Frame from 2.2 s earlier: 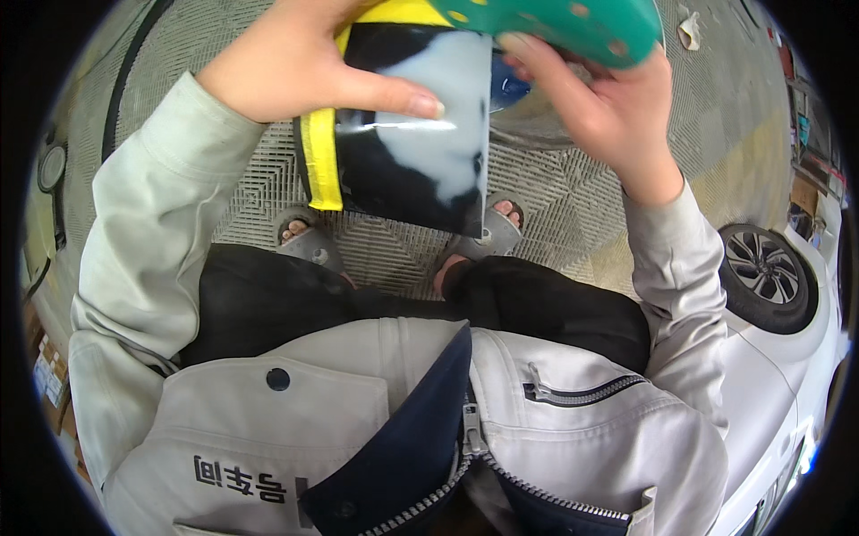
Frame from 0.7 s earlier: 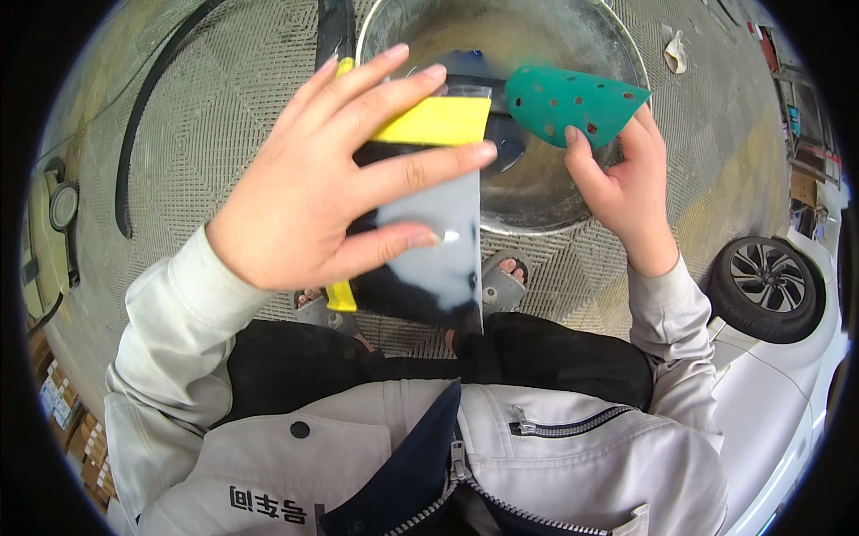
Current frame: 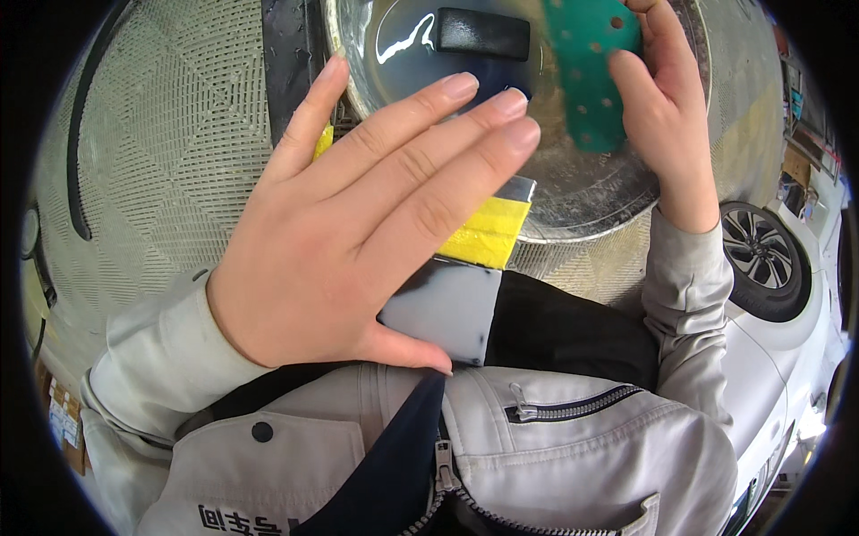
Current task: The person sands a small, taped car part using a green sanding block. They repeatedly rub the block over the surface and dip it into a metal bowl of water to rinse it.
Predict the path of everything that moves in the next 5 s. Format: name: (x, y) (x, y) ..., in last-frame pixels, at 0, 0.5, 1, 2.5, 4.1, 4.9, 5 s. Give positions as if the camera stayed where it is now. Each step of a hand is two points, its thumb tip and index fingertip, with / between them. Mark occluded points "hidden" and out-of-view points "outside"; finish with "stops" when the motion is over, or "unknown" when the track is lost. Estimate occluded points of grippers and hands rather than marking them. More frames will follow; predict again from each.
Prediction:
green perforated sanding disc: (588, 67) (610, 70) (566, 35) (577, 295) (512, 299) (605, 303) (606, 314)
left hand: (445, 362)/(501, 140) (458, 362)/(502, 167) (448, 357)/(508, 165) (432, 288)/(528, 120) unknown
right hand: (623, 46)/outside (604, 68)/(628, 45) (564, 47)/outside (553, 277)/(526, 257) (509, 264)/(489, 244) (576, 278)/(558, 257) (567, 281)/(547, 262)

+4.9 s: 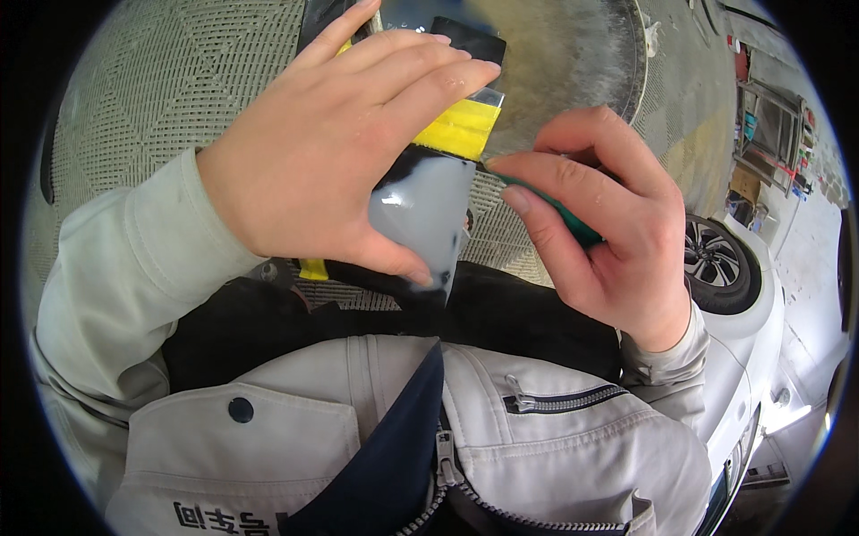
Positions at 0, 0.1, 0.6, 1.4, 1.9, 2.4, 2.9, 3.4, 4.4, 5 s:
green perforated sanding disc: (561, 214) (563, 222) (566, 177) (563, 226) (537, 224) (542, 174) (541, 164) (567, 211) (535, 223) (605, 188)
right hand: (532, 198)/(516, 171) (525, 199)/(508, 172) (511, 199)/(498, 175) (528, 198)/(519, 170) (506, 193)/(499, 172) (498, 196)/(488, 174) (502, 194)/(489, 171) (528, 192)/(516, 167) (499, 187)/(491, 168) (572, 172)/(560, 135)

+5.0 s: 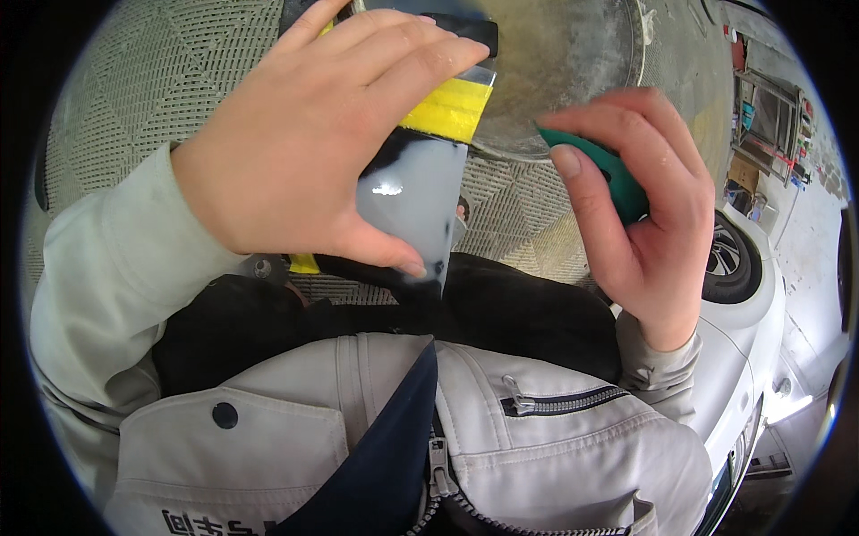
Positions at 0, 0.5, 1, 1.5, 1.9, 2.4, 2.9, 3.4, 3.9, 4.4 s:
green perforated sanding disc: (607, 172) (535, 213) (571, 180) (531, 187) (524, 192) (529, 182) (518, 191) (531, 187) (543, 183) (526, 192)
right hand: (571, 155)/(557, 116) (540, 234)/(454, 157) (546, 190)/(531, 132) (508, 169)/(497, 147) (505, 169)/(494, 148) (504, 161)/(488, 141) stops

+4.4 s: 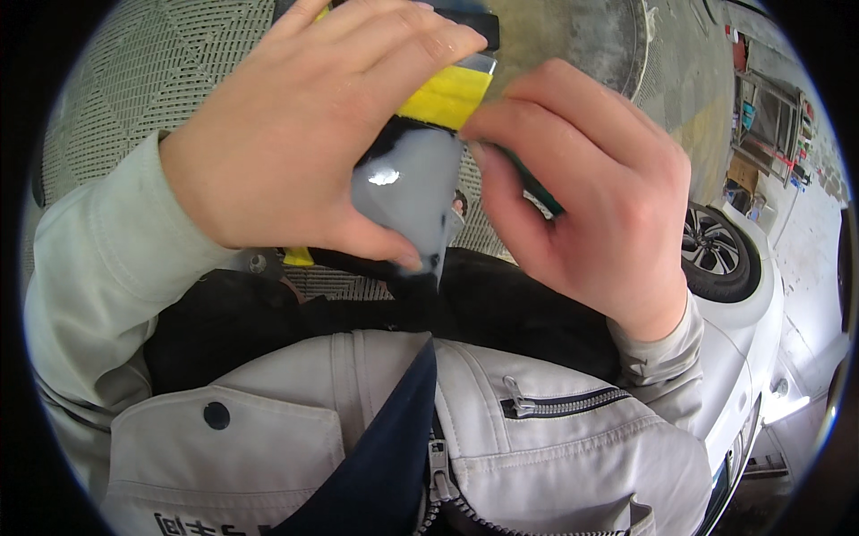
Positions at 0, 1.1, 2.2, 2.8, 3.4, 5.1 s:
black car trim part with yellow tape: hidden hidden (413, 189) (411, 186) (407, 183) (382, 176)
green perforated sanding disc: (534, 188) (530, 205) hidden (539, 193) (551, 207) (555, 165)
right hand: (512, 156)/(492, 137) (512, 157)/(498, 144) (507, 154)/(493, 142) (525, 155)/(512, 143) (547, 208)/(473, 147) (509, 190)/(513, 150)

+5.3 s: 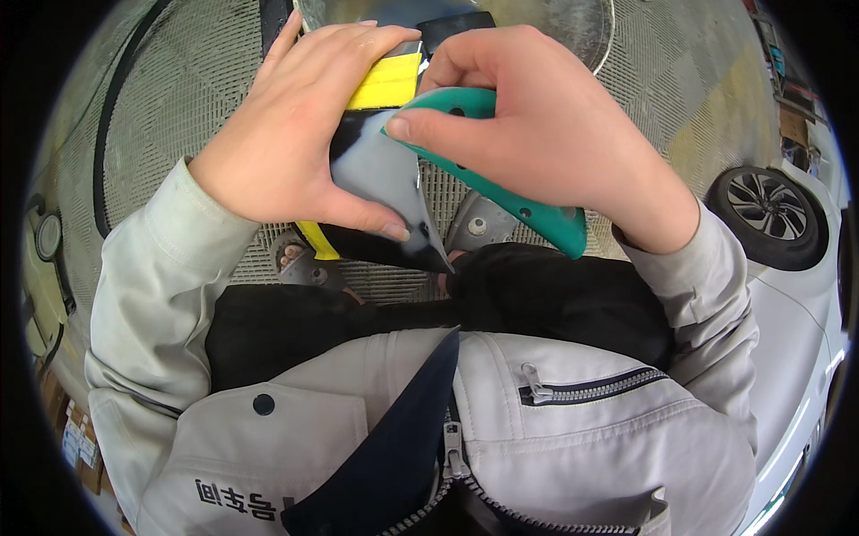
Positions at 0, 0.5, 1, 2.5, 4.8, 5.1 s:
black car trim part with yellow tape: (373, 167) (356, 160) (324, 169) (394, 113) (415, 113) (401, 154)
green perforated sanding disc: (490, 167) (589, 45) (486, 71) (621, 15) (534, 76) (540, 60)
left hand: (367, 210)/(420, 43) (362, 217)/(386, 28) (338, 245)/(355, 14) (441, 167)/(406, 6) (445, 153)/(418, 13) (419, 70)/(401, 13)
right hand: (418, 145)/(450, 121) (522, 0)/outside (427, 83)/(405, 41) outside (520, 86)/(487, 48) (504, 64)/(475, 29)

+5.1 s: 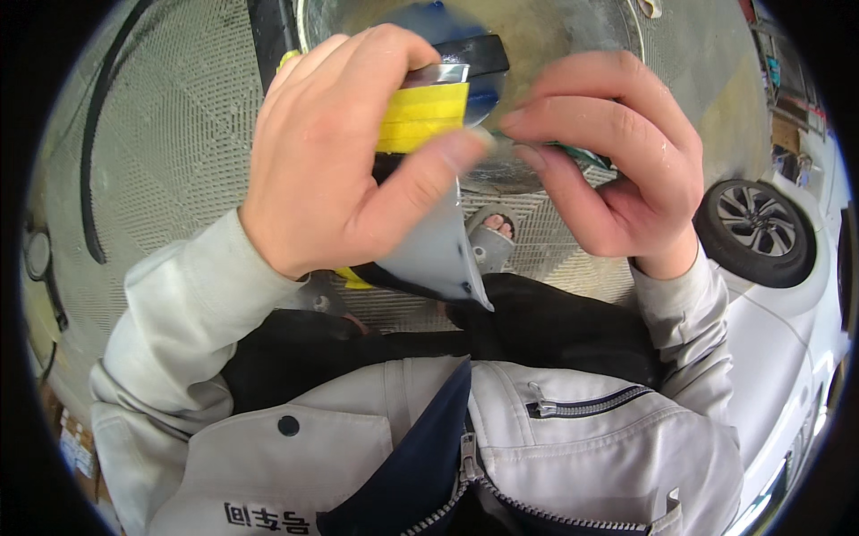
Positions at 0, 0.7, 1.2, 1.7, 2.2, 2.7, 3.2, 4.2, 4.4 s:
black car trim part with yellow tape: (427, 241) (391, 221) (383, 223) (386, 226) (390, 221) (388, 217) (393, 210) (383, 125) (379, 132)
green perforated sanding disc: (580, 155) (533, 162) (508, 144) (486, 129) (466, 116) (538, 80) (520, 63) (459, 83) (499, 34)
left hand: (447, 146)/(426, 67) (358, 68)/(367, 56) (350, 66)/(357, 54) (358, 73)/(363, 68) (358, 79)/(364, 75) (369, 89)/(366, 84) (390, 69)/(379, 64) outside outside
right hand: (538, 145)/(518, 116) (507, 151)/(525, 143) (463, 141)/(472, 138) (444, 144)/(457, 141) (449, 123)/(462, 105) (504, 29)/outside (516, 112)/(495, 68) (456, 115)/(409, 34) (509, 36)/outside

